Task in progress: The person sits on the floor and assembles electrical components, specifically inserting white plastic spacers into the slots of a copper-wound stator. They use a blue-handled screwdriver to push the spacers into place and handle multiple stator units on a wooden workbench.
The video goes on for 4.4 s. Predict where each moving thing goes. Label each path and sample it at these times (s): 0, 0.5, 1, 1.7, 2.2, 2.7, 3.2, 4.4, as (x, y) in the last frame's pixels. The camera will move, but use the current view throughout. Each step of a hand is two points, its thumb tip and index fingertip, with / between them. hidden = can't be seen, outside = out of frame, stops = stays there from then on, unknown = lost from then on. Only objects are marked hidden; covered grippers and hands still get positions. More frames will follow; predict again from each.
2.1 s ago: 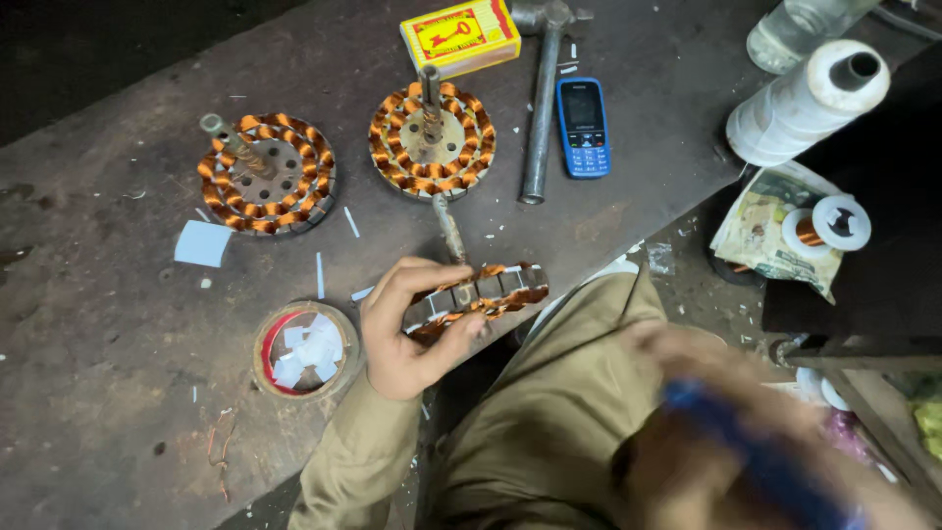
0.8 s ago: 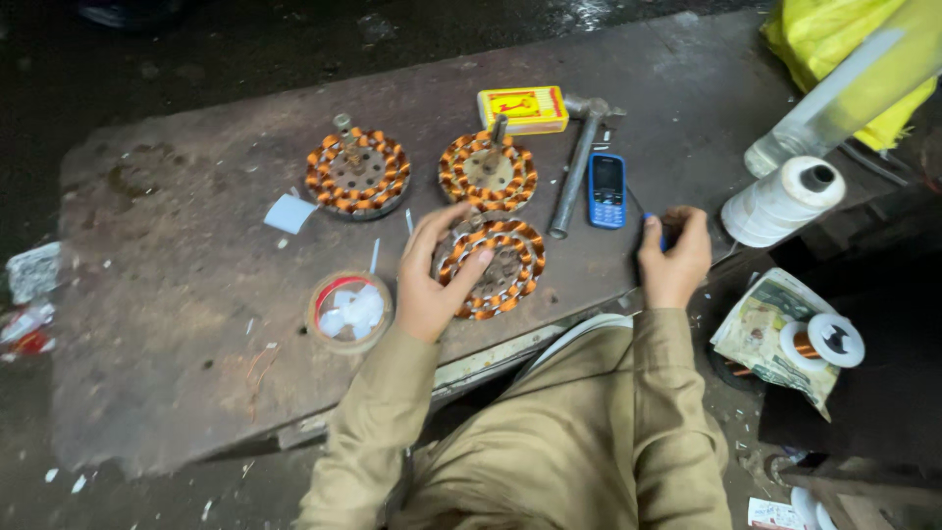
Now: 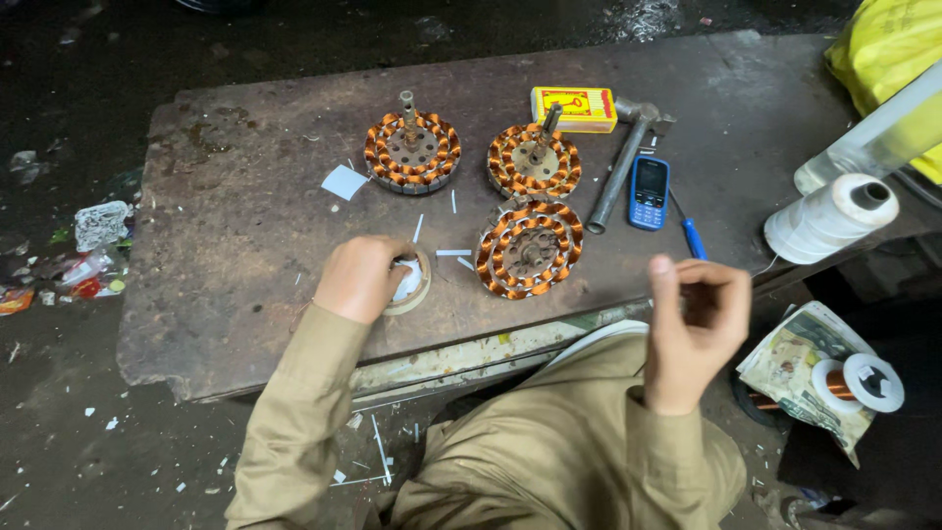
copper-wound stator with shaft: (530, 250) (530, 250) (530, 250) (520, 247) (523, 245) (521, 247) (519, 245) (503, 242)
small white plastic spacer: hidden (434, 271) (488, 315) (562, 231) (546, 252) (543, 257) (537, 247) (534, 247)
left hand: (405, 271)/(413, 256) (424, 282)/(427, 251) (476, 323)/(494, 299) (517, 236)/(509, 208) (519, 263)/(515, 250) (520, 269)/(516, 253) (514, 267)/(519, 254) (521, 259)/(511, 231)
right hand: (661, 263)/(684, 278) (504, 310)/(510, 294) (510, 354)/(492, 321) (586, 242)/(578, 229) (569, 280)/(555, 254) (581, 275)/(558, 258) (564, 283)/(543, 248) (559, 288)/(532, 245)

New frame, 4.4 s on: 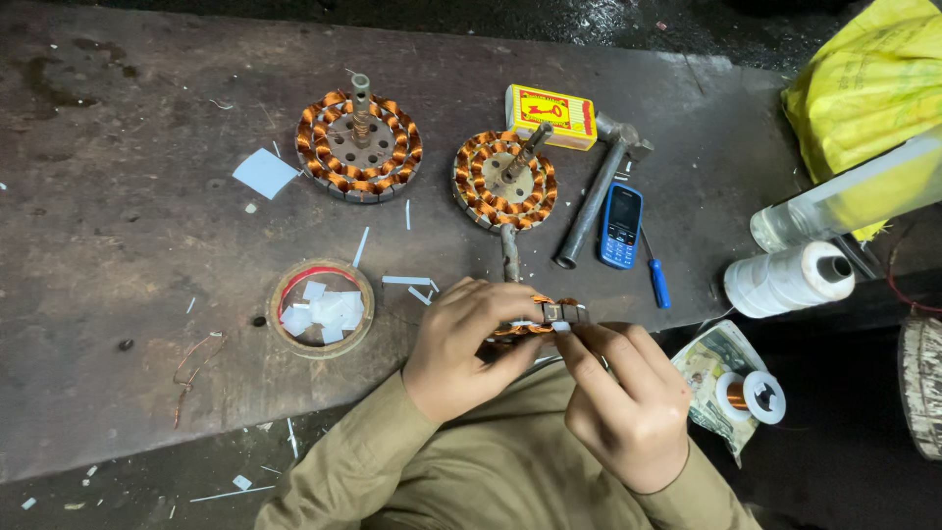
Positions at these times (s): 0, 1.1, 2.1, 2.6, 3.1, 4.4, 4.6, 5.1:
copper-wound stator with shaft: (527, 318) (536, 329) (531, 363) (519, 370) (226, 221) (164, 205) stops
copper-wound stator with shaft: (358, 144) (358, 144) (358, 144) (358, 144) (358, 144) (402, 141) (460, 201) (518, 338)
left hand: (541, 337)/(538, 304) (557, 354)/(557, 299) (552, 401)/(555, 346) (528, 300)/(539, 304) (191, 182)/(165, 164) (411, 79)/(403, 82) (447, 87)/(458, 111) (506, 239)/(516, 264)
right hand: (585, 381)/(565, 328) (593, 357)/(594, 331) (530, 435)/(584, 347) (507, 433)/(569, 353) (576, 488)/(650, 382) (597, 455)/(641, 397) (652, 433)/(706, 369) (642, 346)/(590, 293)

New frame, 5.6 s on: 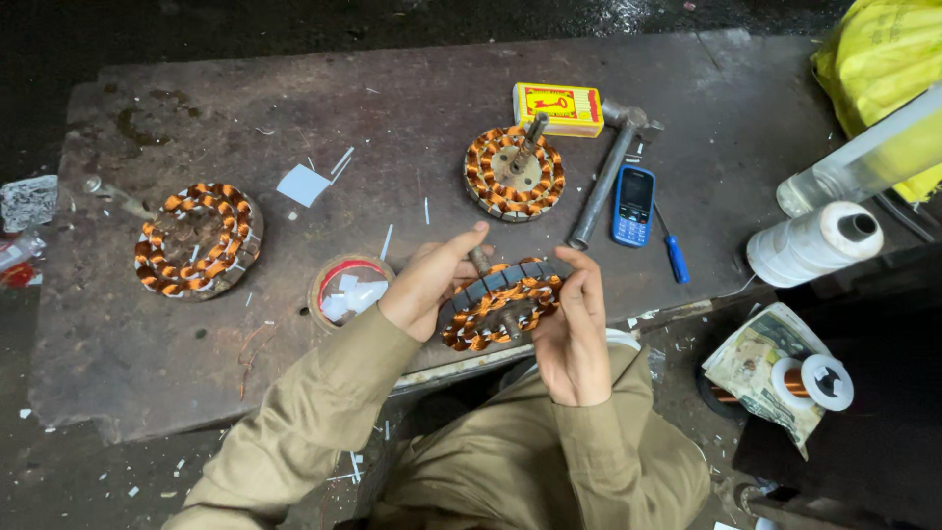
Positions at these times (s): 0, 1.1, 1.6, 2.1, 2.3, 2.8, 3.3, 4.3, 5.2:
copper-wound stator with shaft: (502, 303) (507, 281) (523, 287) (534, 298) (529, 301) (516, 313) (503, 301) (496, 298) (492, 293)
left hand: (480, 227)/(492, 254) (470, 292)/(466, 275) (481, 291)/(482, 266) (489, 303)/(479, 288) (498, 314)/(481, 294) (494, 312)/(484, 302) (504, 307)/(496, 291) (369, 281)/(375, 266) (426, 319)/(426, 296)
right hand: (580, 277)/(558, 252) (577, 282)/(569, 267) (581, 288)/(574, 274) (591, 296)/(576, 286) (595, 300)/(578, 291) (593, 298)/(579, 283) (542, 308)/(554, 310) (518, 245)/(537, 236) (450, 324)/(450, 298)

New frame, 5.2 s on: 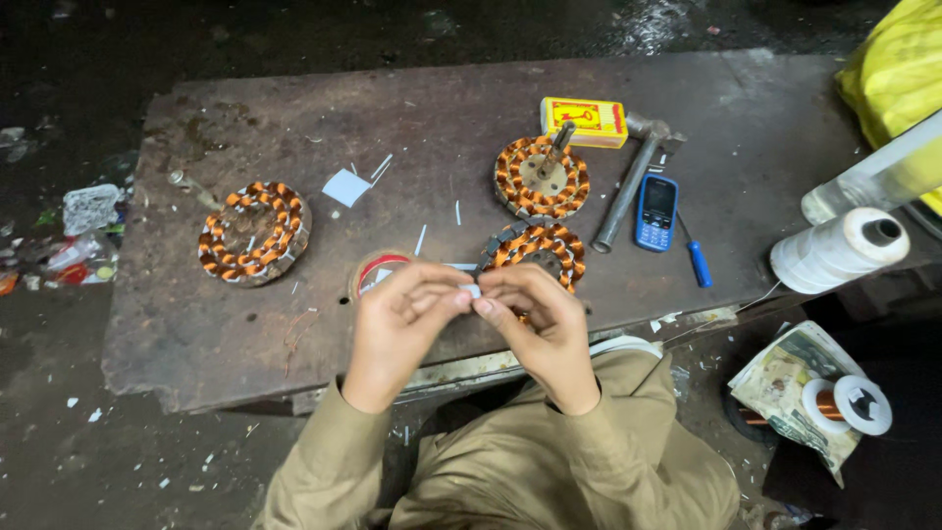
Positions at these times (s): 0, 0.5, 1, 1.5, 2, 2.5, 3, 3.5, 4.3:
copper-wound stator with shaft: (534, 256) (534, 256) (528, 263) (529, 266) (522, 266) (522, 261) (518, 267) (516, 270) (514, 275)
small white plastic spacer: (471, 291) (546, 247) (559, 260) (557, 285) (555, 289) (555, 280) (563, 282) (565, 284) (569, 286)
left hand: (463, 298)/(463, 278) (509, 257)/(488, 220) (534, 279)/(525, 245) (544, 300)/(540, 258) (538, 297)/(540, 264) (544, 293)/(546, 261) (555, 294)/(554, 263) stops
right hand: (485, 303)/(485, 279) (559, 255)/(564, 244) (586, 278)/(576, 260) (588, 306)/(573, 288) (602, 303)/(577, 294) (586, 310)/(561, 286) (599, 307)/(574, 287) (587, 299)/(568, 277) (608, 309)/(575, 288)

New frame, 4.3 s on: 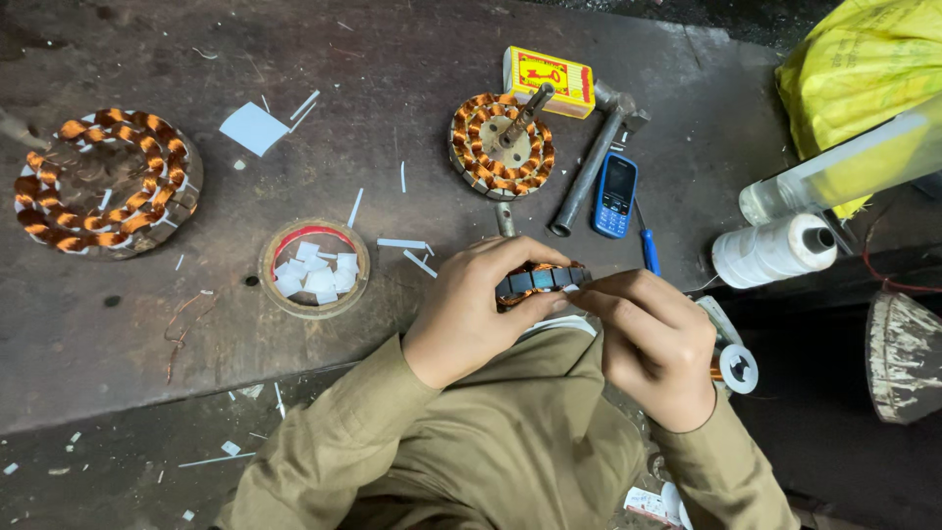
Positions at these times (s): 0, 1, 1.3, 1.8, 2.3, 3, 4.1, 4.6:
copper-wound stator with shaft: (536, 283) (541, 281) (542, 286) (548, 287) (553, 287) (556, 296) (547, 315) (550, 321)
left hand: (559, 298)/(559, 262) (559, 295)/(564, 257) (557, 302)/(567, 261) (560, 304)/(573, 268) (560, 307)/(576, 269) (559, 310)/(575, 270) (555, 352)/(550, 307) (557, 356)/(556, 306)
right hand: (613, 318)/(582, 293) (603, 323)/(581, 286) (598, 322)/(582, 279) (598, 326)/(583, 288) (599, 327)/(582, 297) (589, 324)/(582, 310) (549, 373)/(554, 302) (546, 380)/(559, 308)

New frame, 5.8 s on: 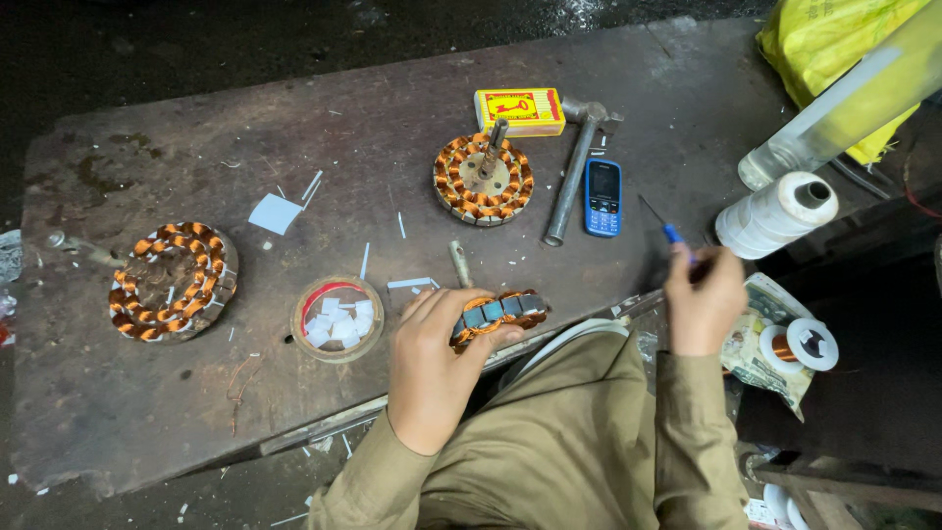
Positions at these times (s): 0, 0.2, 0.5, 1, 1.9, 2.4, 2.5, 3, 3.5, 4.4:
blue-handled screwdriver: (670, 231) (717, 277) (668, 312) (610, 292) (605, 337) (664, 344) (661, 320) (637, 293) (612, 302) (708, 237)
left hand: (517, 327)/(488, 299) (520, 323)/(493, 294) (525, 325)/(500, 291) (514, 322)/(500, 289) (512, 317)/(506, 277) (521, 321)/(502, 276) (522, 322)/(502, 278) (523, 326)/(503, 286) (522, 325)/(503, 286) (497, 286)/(470, 254)
right hand: (680, 243)/(700, 258) (785, 260)/(789, 272) (783, 321)/(752, 295) (699, 277)/(677, 266) (598, 341)/(666, 348) (670, 341)/(720, 351) (677, 321)/(728, 326) (648, 283)/(698, 272) (620, 300)/(659, 288) (704, 243)/(720, 247)

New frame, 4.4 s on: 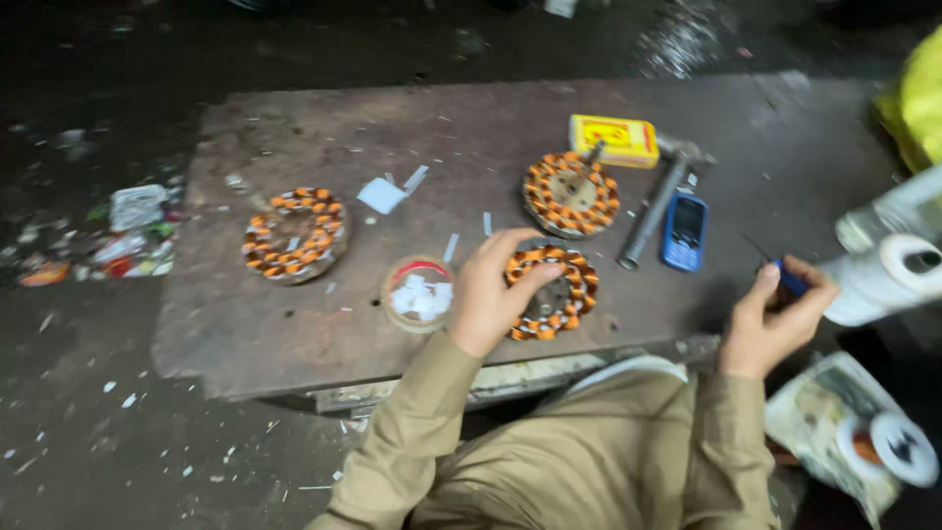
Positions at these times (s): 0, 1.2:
blue-handled screwdriver: (776, 266) (692, 282)
left hand: (559, 268)/(539, 238) (423, 310)/(431, 288)
right hand: (770, 271)/(787, 277) (687, 333)/(695, 330)

